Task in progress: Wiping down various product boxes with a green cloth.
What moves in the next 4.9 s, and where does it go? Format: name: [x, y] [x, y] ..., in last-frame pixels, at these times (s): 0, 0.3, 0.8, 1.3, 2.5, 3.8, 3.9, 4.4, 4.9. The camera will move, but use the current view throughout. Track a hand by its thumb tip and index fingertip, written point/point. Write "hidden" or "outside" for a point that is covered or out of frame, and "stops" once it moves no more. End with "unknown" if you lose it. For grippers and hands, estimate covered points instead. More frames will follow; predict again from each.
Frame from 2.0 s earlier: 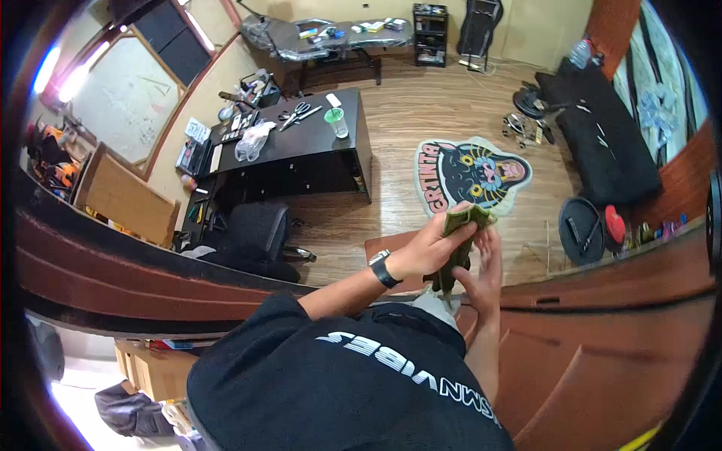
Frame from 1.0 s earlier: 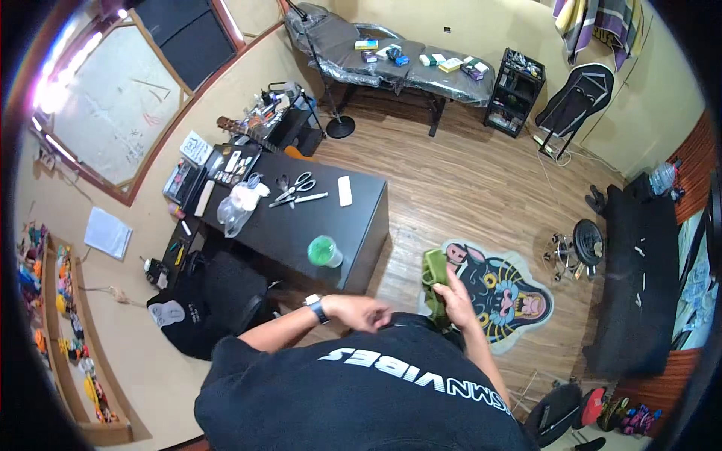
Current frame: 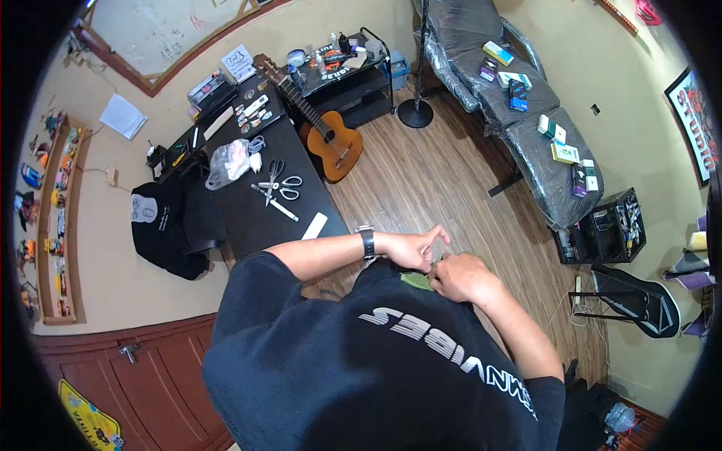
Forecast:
green cloth: [417, 281] [476, 241] [485, 228] [511, 235] [543, 206] stops
black and purple box: [579, 180] [579, 180] [579, 180] [579, 180] [579, 180] [575, 168] [567, 151] [580, 179] [581, 169]
white and yellow box: [565, 153] [565, 153] [565, 153] [565, 153] [565, 153] [550, 168] [543, 152] [557, 172] [564, 161]
left hand: [430, 271]/[448, 245] [440, 236]/[459, 208] [462, 224]/[482, 199] [492, 234]/[498, 215] [570, 167]/[570, 165] [547, 175]/[540, 171] [538, 149]/[534, 150] [551, 176]/[544, 168] [559, 165]/[555, 164]
right hand: [435, 282]/[443, 281] [442, 249]/[442, 251] [466, 231]/[468, 232] [497, 221]/[504, 204] [578, 184]/[580, 185] [567, 175]/[564, 185] [558, 157]/[555, 167] [568, 198]/[571, 205] [579, 192]/[586, 193]

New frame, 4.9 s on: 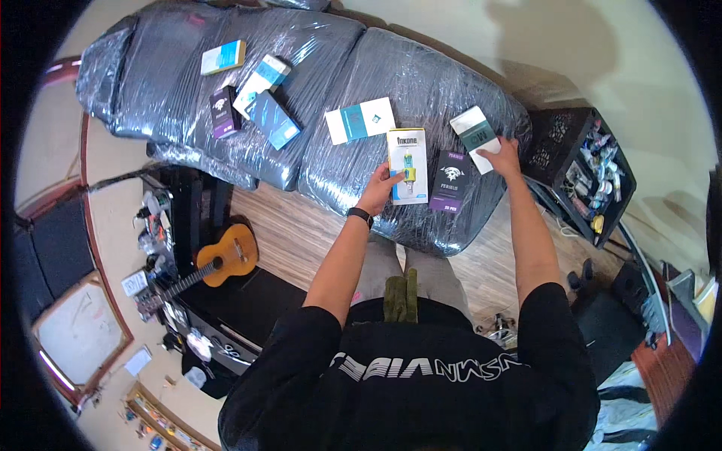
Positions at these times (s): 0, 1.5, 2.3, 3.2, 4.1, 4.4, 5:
green cloth: [400, 297] [400, 297] [400, 297] [400, 297] [416, 236] [459, 261] [447, 224]
white and yellow box: [407, 166] hidden [307, 176] [285, 193] [285, 193] hidden hidden
white box with teal band: [477, 139] [338, 182] [360, 157] stops
white box with teal band: [360, 121] [357, 130] [359, 147] [327, 166] [327, 166] [365, 150] [343, 170]
left hand: [404, 175]/[402, 166] [324, 187]/[320, 180] [339, 160]/[340, 149] [339, 230]/[346, 218] [350, 218]/[361, 199] [384, 159]/[341, 136] [353, 171]/[328, 159]
right hand: [479, 154]/[497, 137] [380, 133]/[387, 99] [395, 156]/[401, 147] [370, 269]/[370, 258] [448, 226]/[404, 211] [493, 267]/[459, 240] [490, 221]/[445, 202]

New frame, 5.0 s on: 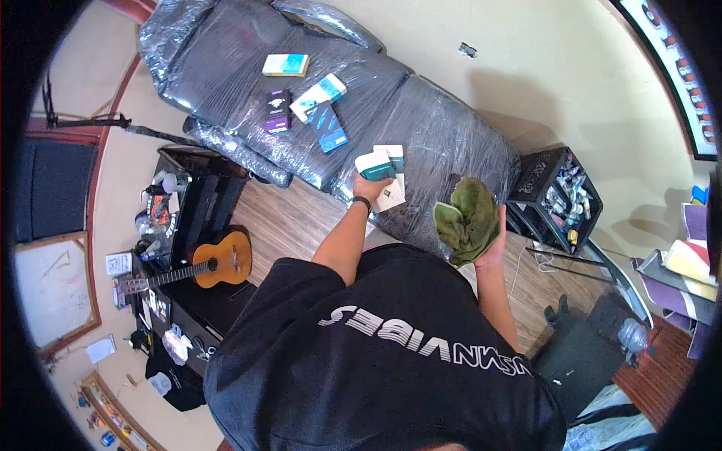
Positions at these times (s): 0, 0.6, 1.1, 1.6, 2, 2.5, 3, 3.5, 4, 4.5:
green cloth: [466, 220] [499, 146] [436, 92] [398, 142] [464, 156] [382, 194] [405, 198] [481, 216] [458, 198] [503, 183]
white box with teal band: [379, 179] [404, 104] [424, 118] [397, 100] [410, 131] [415, 139] [393, 151] [432, 165] [400, 143] [434, 193]
left hand: [389, 179]/[367, 169] [386, 110]/[401, 86] [397, 84]/[436, 75] [349, 86]/[406, 75] [375, 105]/[426, 89] [372, 136]/[405, 108] [357, 136]/[409, 113] [386, 147]/[378, 108] [381, 126]/[364, 88] [420, 171]/[411, 121]
right hand: [503, 206]/[473, 192] [535, 135]/[505, 114] [429, 115]/[432, 65] [412, 166]/[402, 123] [447, 109]/[445, 64] [396, 183]/[383, 127] [415, 181]/[412, 133] [483, 144]/[458, 136] [442, 185]/[441, 148] [510, 124]/[474, 111]

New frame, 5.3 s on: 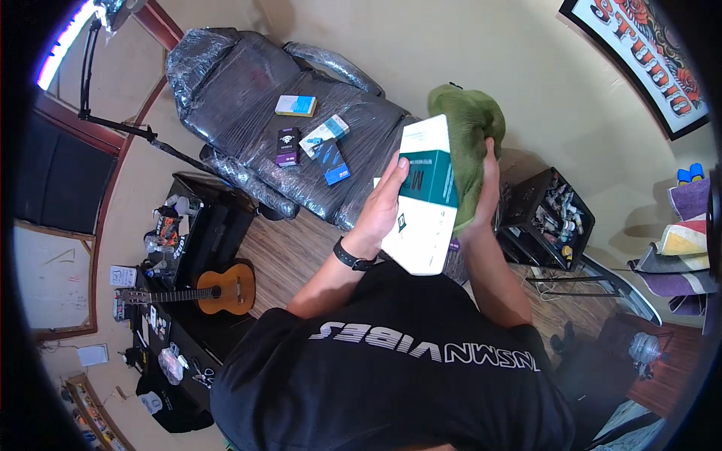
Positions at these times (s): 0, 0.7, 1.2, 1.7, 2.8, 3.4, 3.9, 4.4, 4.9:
green cloth: [468, 135] [474, 116] [421, 158] [404, 163] [446, 123] [453, 133] [409, 180] [398, 179] [411, 175]
white box with teal band: [423, 194] [428, 165] [394, 153] [382, 152] [393, 162] [399, 164] [395, 153] [397, 142] [393, 154]
left hand: [401, 160]/[419, 148] [422, 180]/[428, 138] [369, 159]/[413, 145] [343, 164]/[402, 139] [349, 166]/[399, 139] [351, 169]/[403, 144] [371, 149]/[423, 131] [366, 150]/[418, 128] [369, 157]/[420, 139]
right hand: [485, 149]/[461, 139] [461, 139]/[464, 113] [417, 201]/[415, 157] [401, 212]/[396, 171] [450, 146]/[442, 116] [454, 160]/[445, 129] [421, 205]/[402, 176] [417, 218]/[396, 191] [422, 208]/[405, 181]

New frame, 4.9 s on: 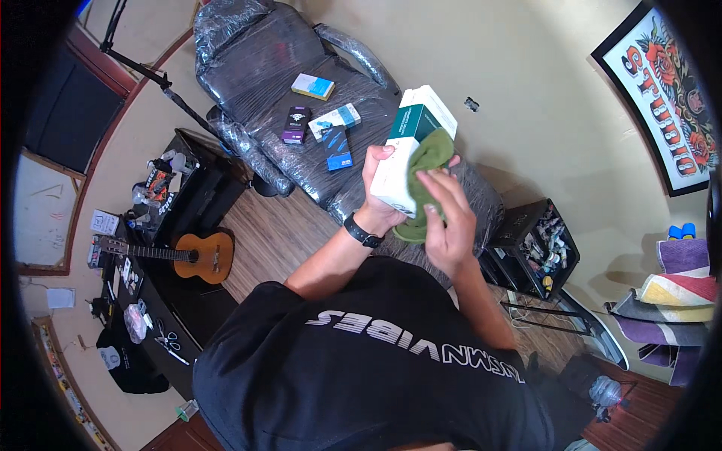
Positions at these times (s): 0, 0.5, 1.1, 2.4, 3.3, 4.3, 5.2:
green cloth: [425, 171] [438, 183] [475, 177] [486, 176] [460, 162] [463, 166] [451, 166]
white box with teal band: [411, 149] [411, 166] [428, 173] [437, 184] [429, 184] [433, 184] [422, 184]
left hand: [387, 146]/[439, 141] [386, 166]/[425, 163] [388, 169]/[411, 153] [436, 170]/[431, 144] [438, 184]/[418, 138] [438, 184]/[427, 143] [427, 177]/[417, 144]
right hand: [429, 206]/[419, 175] [445, 179]/[439, 148] [492, 170]/[475, 153] [472, 190]/[479, 168] [450, 184]/[447, 164] [450, 181]/[461, 151] [476, 194]/[466, 165]

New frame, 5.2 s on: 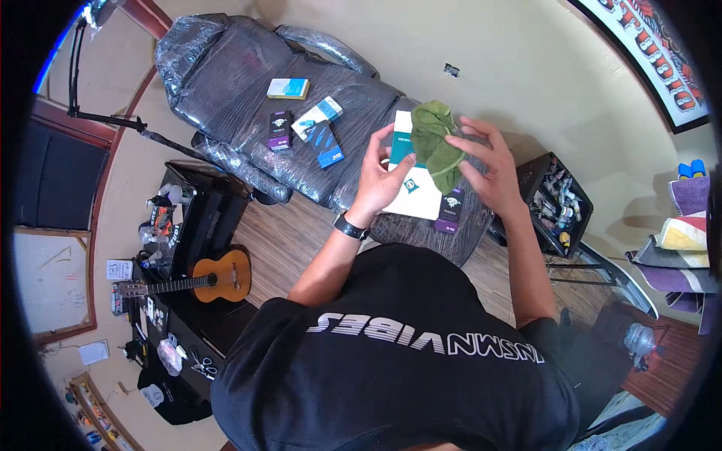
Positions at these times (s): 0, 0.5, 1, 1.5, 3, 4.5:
green cloth: [435, 142] [471, 157] [497, 161] [491, 170] [440, 158] [465, 183]
white box with teal band: [411, 166] [409, 165] [404, 159] [407, 160] [427, 172] [427, 155]
left hand: [414, 158]/[397, 126] [407, 160]/[389, 129] [403, 153]/[382, 122] [405, 155]/[386, 124] [412, 148]/[409, 123] [405, 137]/[405, 123]
right hand: [469, 166]/[451, 138] [512, 130]/[505, 109] [495, 122]/[486, 137] [501, 168]/[499, 160] [443, 185]/[436, 136] [467, 164]/[447, 156]

